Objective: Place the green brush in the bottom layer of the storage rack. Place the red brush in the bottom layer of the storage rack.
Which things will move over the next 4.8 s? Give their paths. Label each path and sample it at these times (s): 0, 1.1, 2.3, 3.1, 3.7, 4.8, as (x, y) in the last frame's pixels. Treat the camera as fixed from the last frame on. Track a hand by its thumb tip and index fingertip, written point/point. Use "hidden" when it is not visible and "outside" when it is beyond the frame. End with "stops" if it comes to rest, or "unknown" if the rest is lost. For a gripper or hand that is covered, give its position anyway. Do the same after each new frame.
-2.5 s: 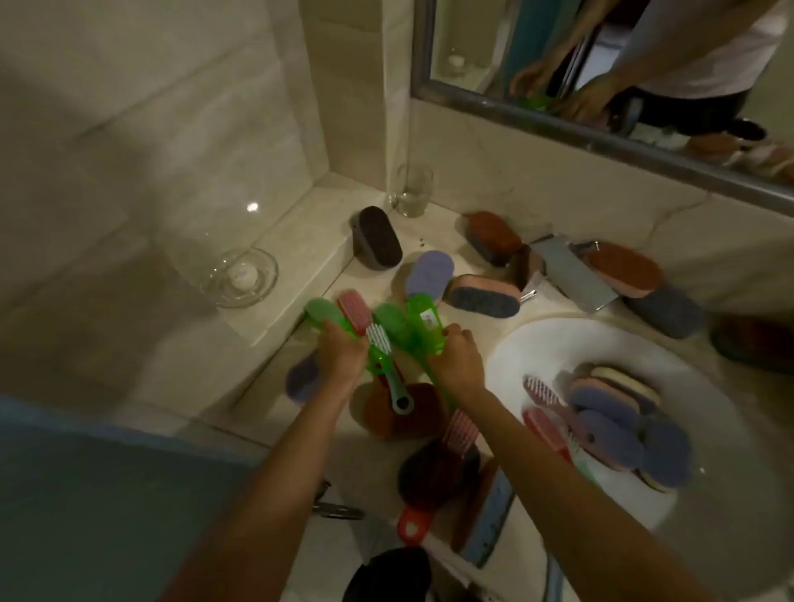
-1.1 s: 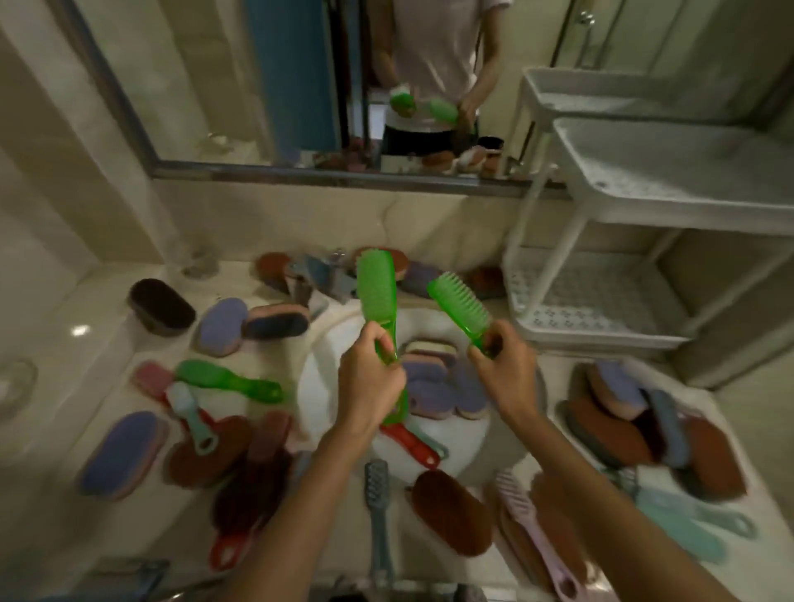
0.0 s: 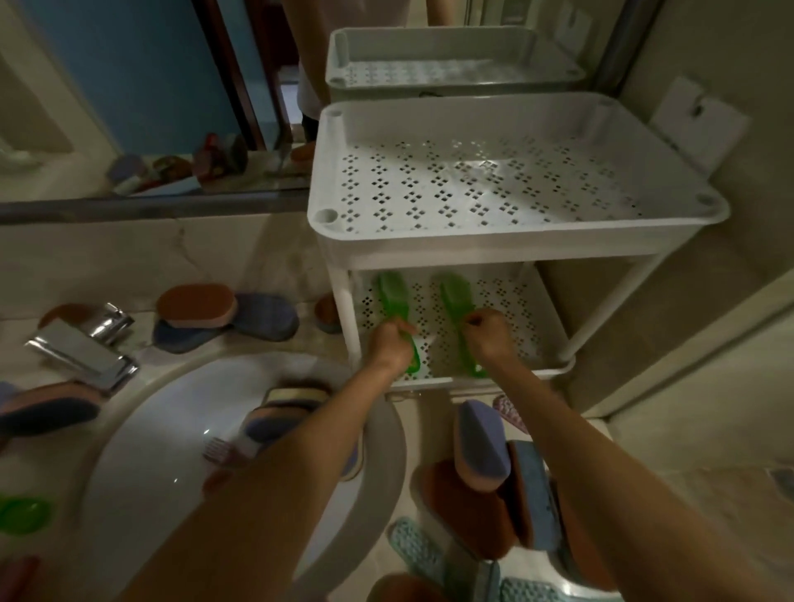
green brush: (397, 310) (377, 312) stops
green brush: (462, 317) (404, 315) (403, 323) stops
red brush: (218, 482) (218, 482) (218, 482) (214, 476) (101, 494) (464, 373)
red brush: outside outside outside outside outside (371, 452)
left hand: (393, 341)/(421, 339) (388, 337)/(386, 336) (162, 525)/(176, 521) (85, 482)/(105, 478) outside (410, 402)/(389, 352)
right hand: (467, 325)/(463, 324) (415, 337)/(408, 319) (249, 532)/(258, 552) (216, 497)/(229, 477) (116, 536)/(131, 511) (461, 421)/(465, 418)

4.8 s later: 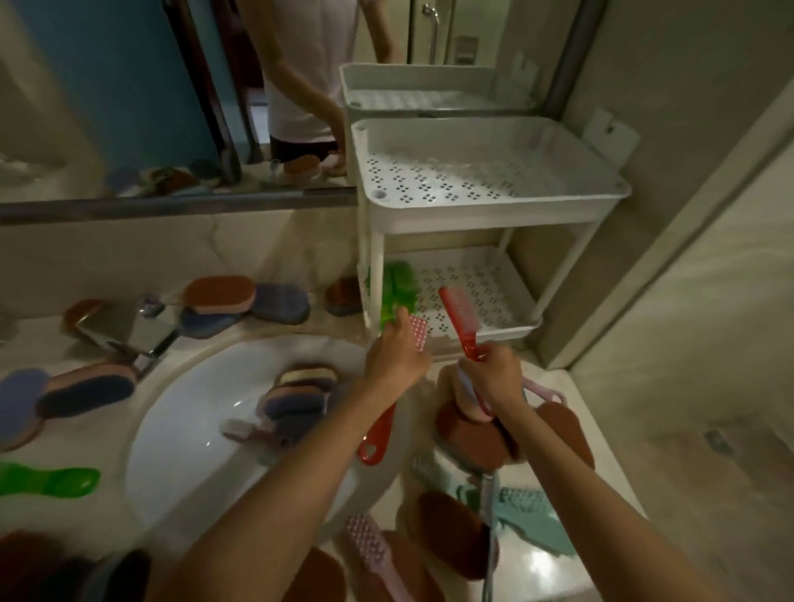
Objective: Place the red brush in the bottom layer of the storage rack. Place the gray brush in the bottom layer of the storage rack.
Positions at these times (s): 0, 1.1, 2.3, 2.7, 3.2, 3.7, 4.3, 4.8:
red brush: (463, 325) (428, 291) stops
red brush: (397, 387) (421, 314) (451, 295) (450, 288) stops
pink brush: (380, 561) (380, 561) (380, 561) (380, 561) (393, 586) (366, 510) (291, 493) (309, 455)
gray-blue brush: outside outside outside outside outside outside outside (204, 511)
left hand: (425, 346)/(404, 313) (416, 270)/(402, 270) (406, 316)/(409, 317) (396, 318)/(400, 318) (294, 487)/(298, 477) (252, 508)/(256, 499) (237, 566)/(195, 560) (230, 477)/(226, 472)
right hand: (463, 362)/(465, 361) (452, 292)/(444, 295) (454, 314)/(460, 301) (448, 323)/(448, 307) (340, 547)/(365, 500) (352, 508)/(359, 498) (279, 486)/(290, 469) (293, 442)/(310, 421)

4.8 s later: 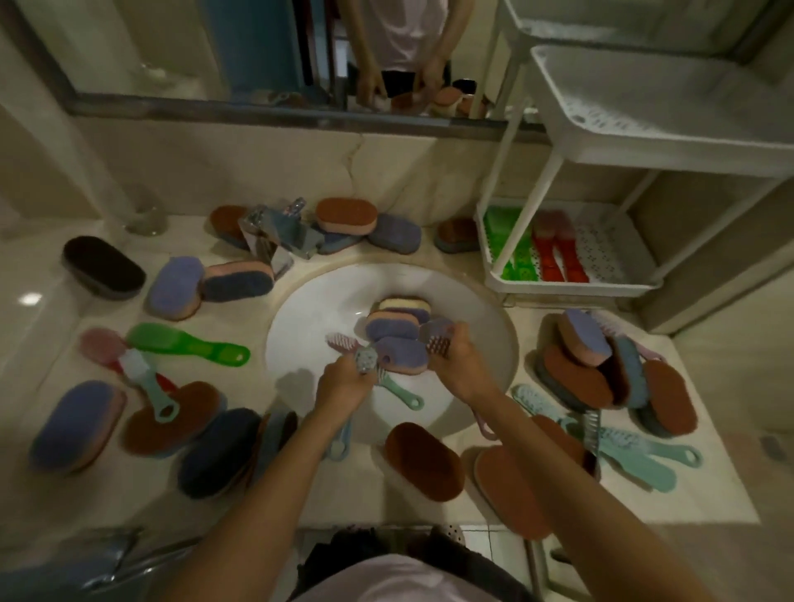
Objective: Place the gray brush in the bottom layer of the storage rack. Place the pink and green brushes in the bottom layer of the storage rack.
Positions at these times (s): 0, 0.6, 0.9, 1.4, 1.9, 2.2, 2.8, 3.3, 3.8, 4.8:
green brush: (187, 344) (187, 344) (187, 344) (187, 344) (187, 344) (187, 344) (187, 344) (187, 344) (187, 344) (169, 342)
pink brush: (449, 360) (573, 262) (537, 260) (532, 278) (530, 277) (530, 276) (528, 275) (528, 275) (528, 275) hidden
gray-blue brush: (354, 391) (500, 281) (502, 273) (514, 273) (569, 251) (559, 236) (530, 264) (538, 264) stops
left hand: (371, 369)/(361, 367) (508, 285)/(496, 283) (503, 281)/(494, 282) (514, 286)/(507, 286) (556, 238)/(523, 242) (554, 247)/(546, 255) (506, 275)/(514, 277) (501, 284)/(511, 285) (368, 348)/(380, 343) (122, 360)/(122, 368)
right hand: (430, 349)/(442, 334) (550, 267)/(550, 252) (519, 272)/(509, 259) (533, 277)/(514, 261) (581, 279)/(573, 263) (564, 250)/(554, 241) (541, 271)/(515, 261) (564, 264)/(543, 247) (420, 348)/(415, 358) (193, 356)/(201, 333)

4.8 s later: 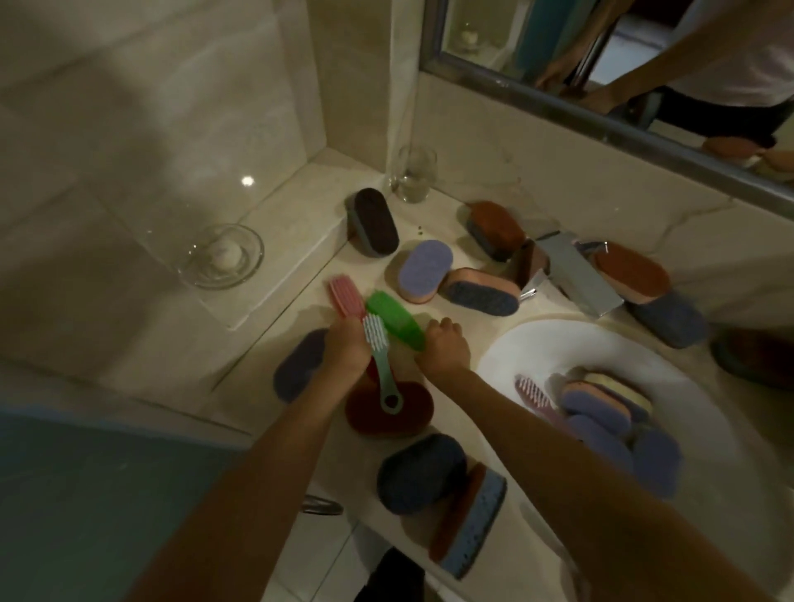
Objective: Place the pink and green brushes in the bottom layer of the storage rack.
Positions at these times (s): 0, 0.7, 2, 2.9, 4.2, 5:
green brush: (399, 321) (420, 309) outside outside outside outside
red brush: (351, 310) (366, 307) outside outside outside outside
left hand: (368, 326)/(359, 329) (370, 312)/(357, 301) outside outside outside outside
right hand: (420, 351)/(432, 329) (434, 332)/(446, 321) outside outside outside outside

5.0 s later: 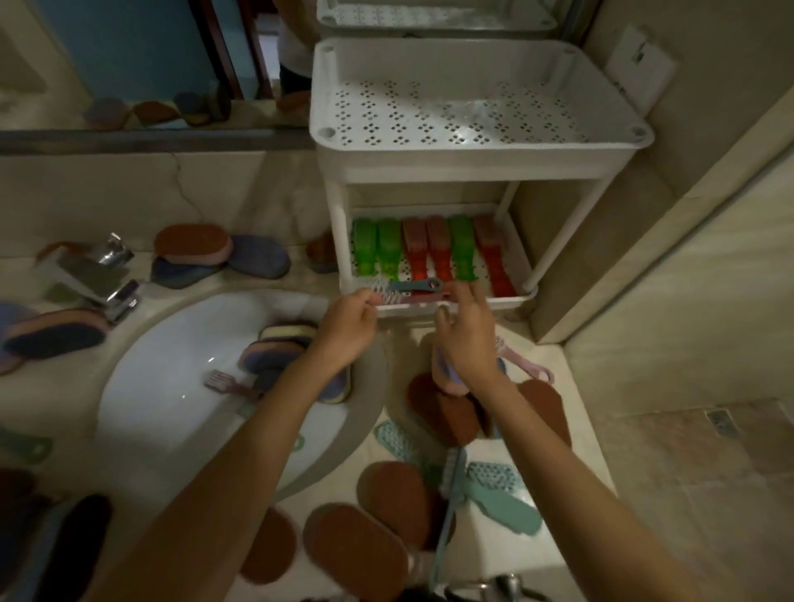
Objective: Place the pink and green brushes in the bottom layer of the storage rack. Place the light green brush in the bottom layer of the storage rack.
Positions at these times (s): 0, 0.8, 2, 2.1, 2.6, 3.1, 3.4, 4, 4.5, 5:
gray-blue brush: (449, 506) (449, 506) (454, 485) (451, 465) (422, 299) (399, 261) (396, 269) stops
light green brush: (404, 449) (381, 420) (354, 394) (349, 384) (306, 330) (316, 330) (318, 330) (400, 296) (435, 245) (433, 292)
left hand: (368, 303)/(377, 304) (324, 408)/(332, 406) (353, 404)/(348, 422) (347, 393)/(349, 411) (302, 343)/(314, 348) (309, 348)/(320, 352) (310, 347)/(321, 354) (379, 335)/(385, 315) (374, 320)/(382, 292) (380, 321)/(388, 288)
right hand: (444, 308)/(444, 289) (370, 418)/(389, 401) (431, 459)/(449, 451) (429, 451)/(441, 433) (403, 299)/(408, 276) (372, 262)/(362, 240) (375, 266)/(363, 261) (395, 290)/(408, 285) (429, 258)/(426, 227) (428, 297)/(417, 291)

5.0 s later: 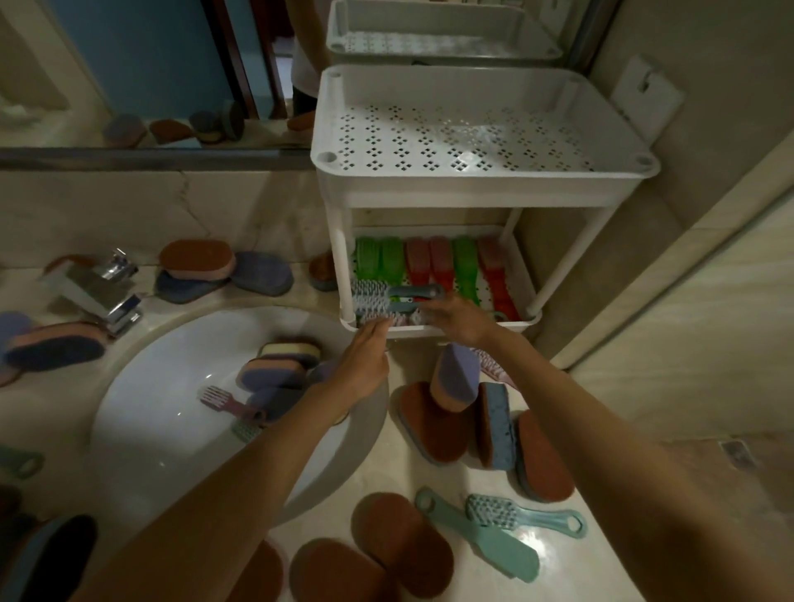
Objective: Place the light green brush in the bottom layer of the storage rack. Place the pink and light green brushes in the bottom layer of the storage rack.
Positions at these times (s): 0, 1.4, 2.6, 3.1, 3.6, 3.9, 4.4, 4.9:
light green brush: (481, 537) (481, 537) (467, 409) (444, 286) (434, 305) (428, 302) stops
pink brush: (494, 369) (483, 406) (370, 412) (388, 347) (402, 333) (413, 307) (425, 259) (426, 282)
left hand: (378, 344)/(388, 310) (483, 381)/(451, 355) (388, 350)/(388, 360) (393, 295)/(392, 297) (395, 289)/(397, 294) (398, 276)/(385, 279) (390, 275)/(392, 283) (375, 310)/(387, 300)
right hand: (429, 320)/(418, 313) (507, 424)/(514, 434) (499, 345)/(491, 377) (484, 262)/(483, 267) (445, 290)/(449, 294) (441, 281)/(433, 286) (450, 272)/(445, 261) (447, 289)/(441, 289)

